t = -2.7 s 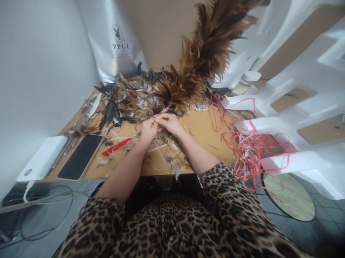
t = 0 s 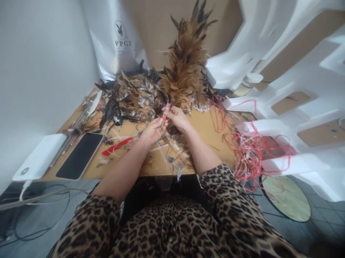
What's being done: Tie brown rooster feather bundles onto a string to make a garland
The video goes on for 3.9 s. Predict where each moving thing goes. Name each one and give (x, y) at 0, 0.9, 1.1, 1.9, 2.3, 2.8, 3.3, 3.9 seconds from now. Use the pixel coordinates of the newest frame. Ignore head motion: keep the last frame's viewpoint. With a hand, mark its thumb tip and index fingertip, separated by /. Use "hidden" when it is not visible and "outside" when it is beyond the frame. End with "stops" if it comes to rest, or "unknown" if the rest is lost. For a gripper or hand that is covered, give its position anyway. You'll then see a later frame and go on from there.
brown rooster feather garland: (184, 66) (173, 91) (173, 91) (173, 92) (172, 91) (173, 92) (172, 94) (159, 51)
right hand: (161, 112)/(163, 110) (164, 115)/(165, 111) (164, 119)/(162, 120) (164, 120)/(165, 123) (164, 120)/(163, 121) (164, 118)/(163, 120) (160, 120)/(160, 122) (161, 115)/(162, 117)

